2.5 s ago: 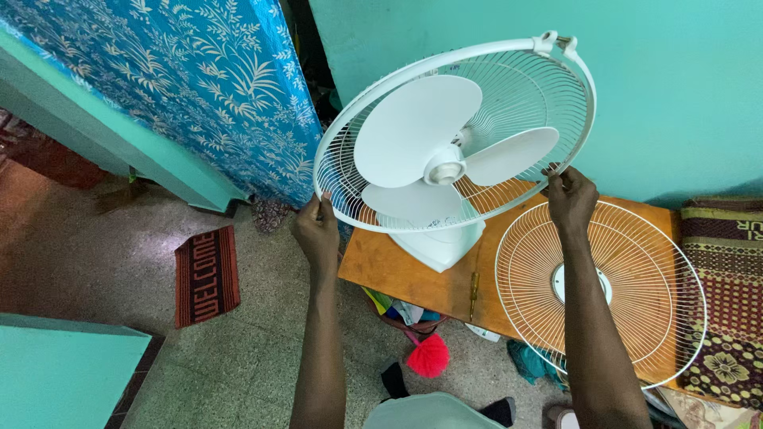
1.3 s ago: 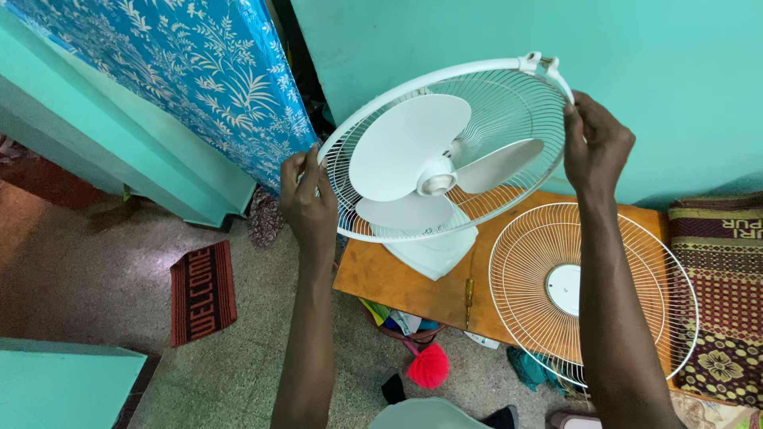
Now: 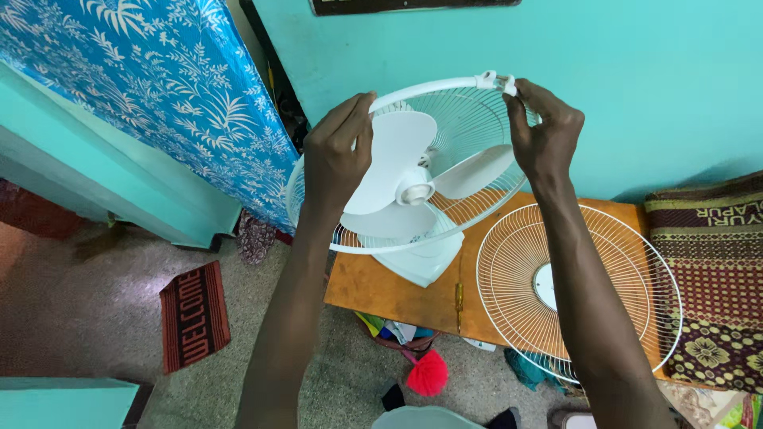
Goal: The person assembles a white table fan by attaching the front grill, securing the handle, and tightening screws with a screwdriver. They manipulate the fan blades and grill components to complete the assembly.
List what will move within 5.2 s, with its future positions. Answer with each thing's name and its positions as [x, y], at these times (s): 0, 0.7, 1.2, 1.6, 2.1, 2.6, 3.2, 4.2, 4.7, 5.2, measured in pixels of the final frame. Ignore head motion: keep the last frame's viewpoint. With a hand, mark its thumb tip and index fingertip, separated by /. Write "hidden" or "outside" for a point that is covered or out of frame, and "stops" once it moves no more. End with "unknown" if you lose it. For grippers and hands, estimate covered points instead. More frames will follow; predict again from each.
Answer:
white table fan: [414, 187] [414, 194] [431, 193] [444, 195] [441, 200] [438, 195] [423, 195] [427, 204] stops
round white front fan grill: [560, 286] [560, 286] [560, 286] [576, 296] [629, 283] [632, 303] [611, 300] [438, 210] stops
left hand: [365, 117]/[370, 92] [377, 114]/[382, 97] [390, 112]/[398, 98] [395, 116]/[405, 102] [393, 113]/[401, 100] [393, 107]/[403, 97] [404, 114]/[410, 96] [414, 135]/[418, 124] stops
right hand: [510, 96]/[516, 79] [515, 106]/[529, 82] [534, 360]/[554, 340] [561, 393]/[569, 375] [681, 310]/[710, 283] [753, 279]/[762, 313] outside [603, 153]/[574, 176] [598, 151]/[572, 176] [596, 151]/[573, 176]

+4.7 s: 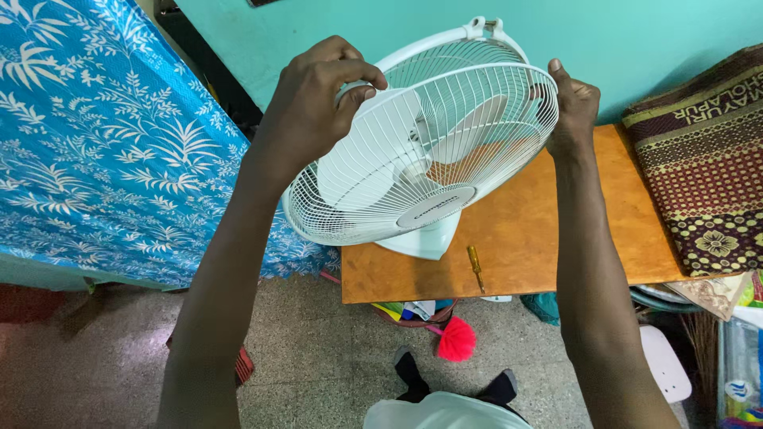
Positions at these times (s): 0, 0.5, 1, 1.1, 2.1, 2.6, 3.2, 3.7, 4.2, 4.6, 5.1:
left hand: [371, 93]/[380, 86] [370, 94]/[380, 87] [372, 92]/[379, 90] [370, 91]/[379, 90] [371, 92]/[381, 62] [373, 92]/[384, 68] [429, 173]/[385, 67] [423, 160]/[389, 66] [424, 152]/[386, 70] stops
right hand: [557, 61]/[537, 95] [555, 62]/[538, 95] [550, 58]/[544, 107] [555, 58]/[543, 106] [578, 56]/[548, 85] [580, 59]/[551, 83] [582, 62]/[551, 80] [591, 67]/[574, 65] [592, 76]/[575, 69] [573, 140]/[562, 131] [457, 224]/[425, 224]

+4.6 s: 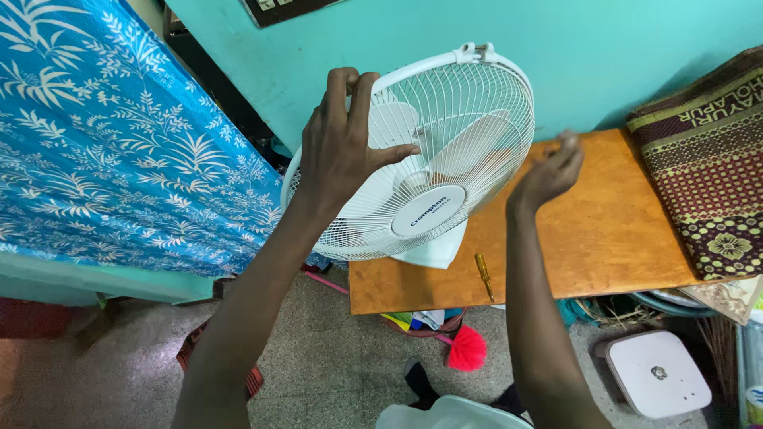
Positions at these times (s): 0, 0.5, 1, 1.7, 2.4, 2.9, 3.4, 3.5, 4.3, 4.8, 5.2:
left hand: [418, 156]/[374, 81] [421, 155]/[377, 78] [427, 155]/[381, 77] [432, 141]/[383, 78] [427, 125]/[381, 78] [428, 123]/[380, 76] [429, 122]/[382, 75] [430, 123]/[383, 75] [421, 121]/[376, 78] stops
right hand: [572, 142]/[561, 134] [460, 228]/[430, 229] [459, 226]/[412, 224] [465, 227]/[416, 225] [462, 226]/[417, 222] [463, 226]/[415, 222] [462, 225]/[421, 226] [461, 225]/[419, 224] [469, 227]/[440, 220] [475, 207]/[453, 193] [478, 212]/[459, 198]

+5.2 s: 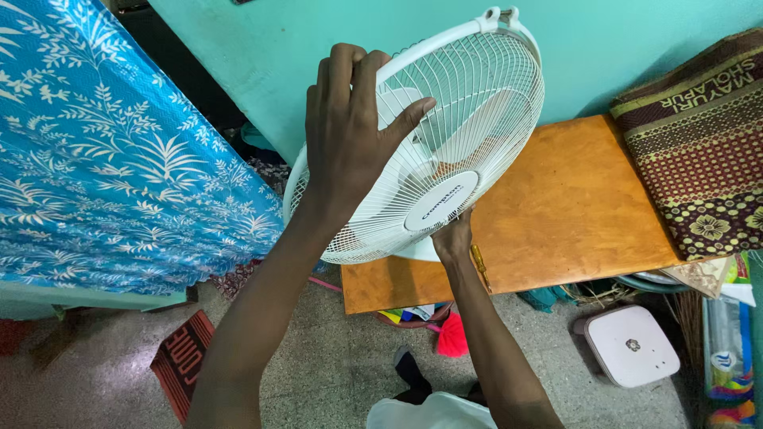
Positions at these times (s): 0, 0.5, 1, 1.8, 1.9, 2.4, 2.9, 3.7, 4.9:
round white front fan grill: [424, 156] [423, 155] [423, 159] [424, 163] [424, 166] [429, 166] [429, 159] [430, 167] [418, 175]
left hand: [436, 109]/[385, 63] [433, 109]/[381, 64] [439, 113]/[387, 67] [435, 121]/[381, 71] [437, 124]/[382, 75] [440, 125]/[385, 75] [440, 115]/[386, 71] [444, 125]/[392, 75] [275, 217]/[250, 202]
right hand: [472, 203]/[451, 189] [468, 200]/[452, 190] [471, 202]/[446, 187] [472, 213]/[430, 196] [470, 214]/[429, 198] [465, 218]/[428, 197] [469, 222]/[429, 197] [466, 221]/[433, 198] [468, 220]/[438, 196]

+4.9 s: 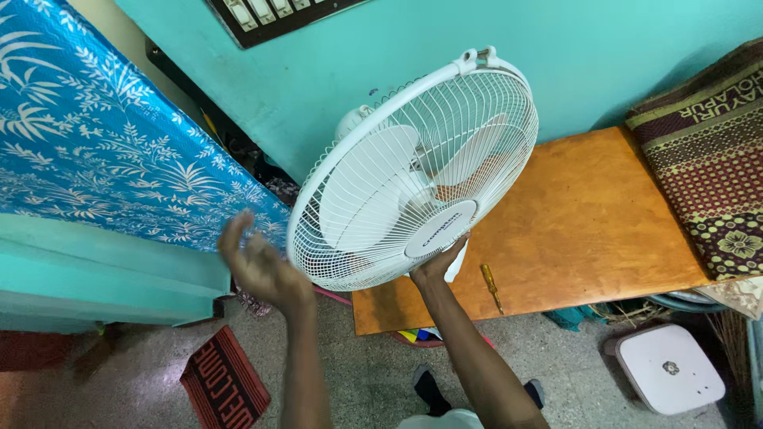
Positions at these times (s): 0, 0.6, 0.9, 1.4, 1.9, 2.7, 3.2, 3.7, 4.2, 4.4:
white table fan: [416, 188] [421, 185] [418, 187] [415, 188] [418, 192] [410, 193] [406, 193] [410, 199] [394, 206] [392, 209]
round white front fan grill: [422, 191] [428, 188] [426, 192] [423, 193] [424, 195] [415, 195] [407, 192] [415, 201] [403, 214] [398, 218]
yellow-handled screwdriver: [491, 286] [491, 286] [491, 286] [491, 286] [491, 286] [491, 286] [491, 286] [491, 286] [498, 252] [538, 187]
left hand: [267, 236]/[248, 222] [383, 255]/[395, 247] [379, 257]/[390, 243] [379, 254]/[396, 239] [380, 255]/[405, 239] [378, 267]/[403, 240] [388, 263]/[404, 233] [385, 260]/[405, 228] stops
right hand: [471, 235]/[443, 211] [468, 231]/[440, 208] [463, 230]/[431, 210] [461, 231]/[433, 217] [479, 233]/[462, 225] [500, 199]/[490, 187] [495, 194]/[493, 180] [479, 241]/[478, 225] [505, 248]/[494, 241] [548, 193]/[538, 182]

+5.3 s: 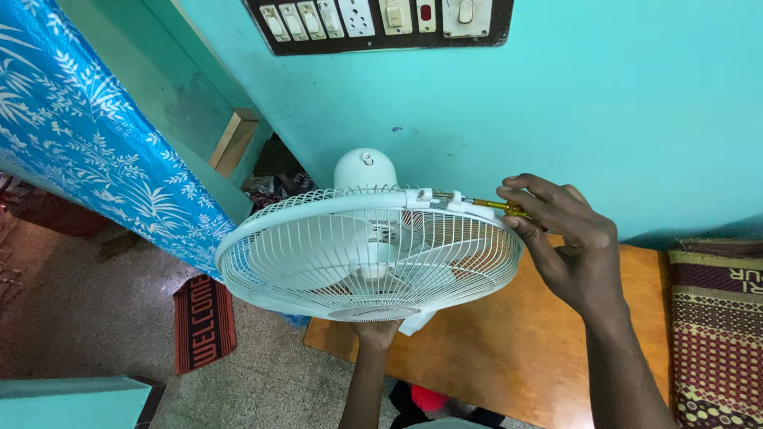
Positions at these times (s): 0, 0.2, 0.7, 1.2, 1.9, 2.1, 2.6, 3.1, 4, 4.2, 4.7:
white table fan: [373, 254] [371, 254] [366, 256] [377, 261] [387, 265] [385, 264] [383, 258] stops
round white front fan grill: [372, 271] [369, 271] [365, 273] [375, 275] [388, 287] [386, 282] [382, 273] stops
yellow-handled screwdriver: [495, 206] [492, 205] [485, 206] [486, 195] [480, 204] [487, 207] [481, 193] [473, 187] [474, 192] [474, 190] [473, 200]
right hand: [506, 219]/[503, 190] [505, 218]/[502, 189] [498, 218]/[495, 188] [488, 210]/[487, 178] [469, 211]/[468, 193] [472, 212]/[476, 184] [478, 204]/[477, 181] [471, 194]/[465, 177] [458, 197]/[462, 181] [462, 193]/[459, 179] [454, 210]/[463, 184]

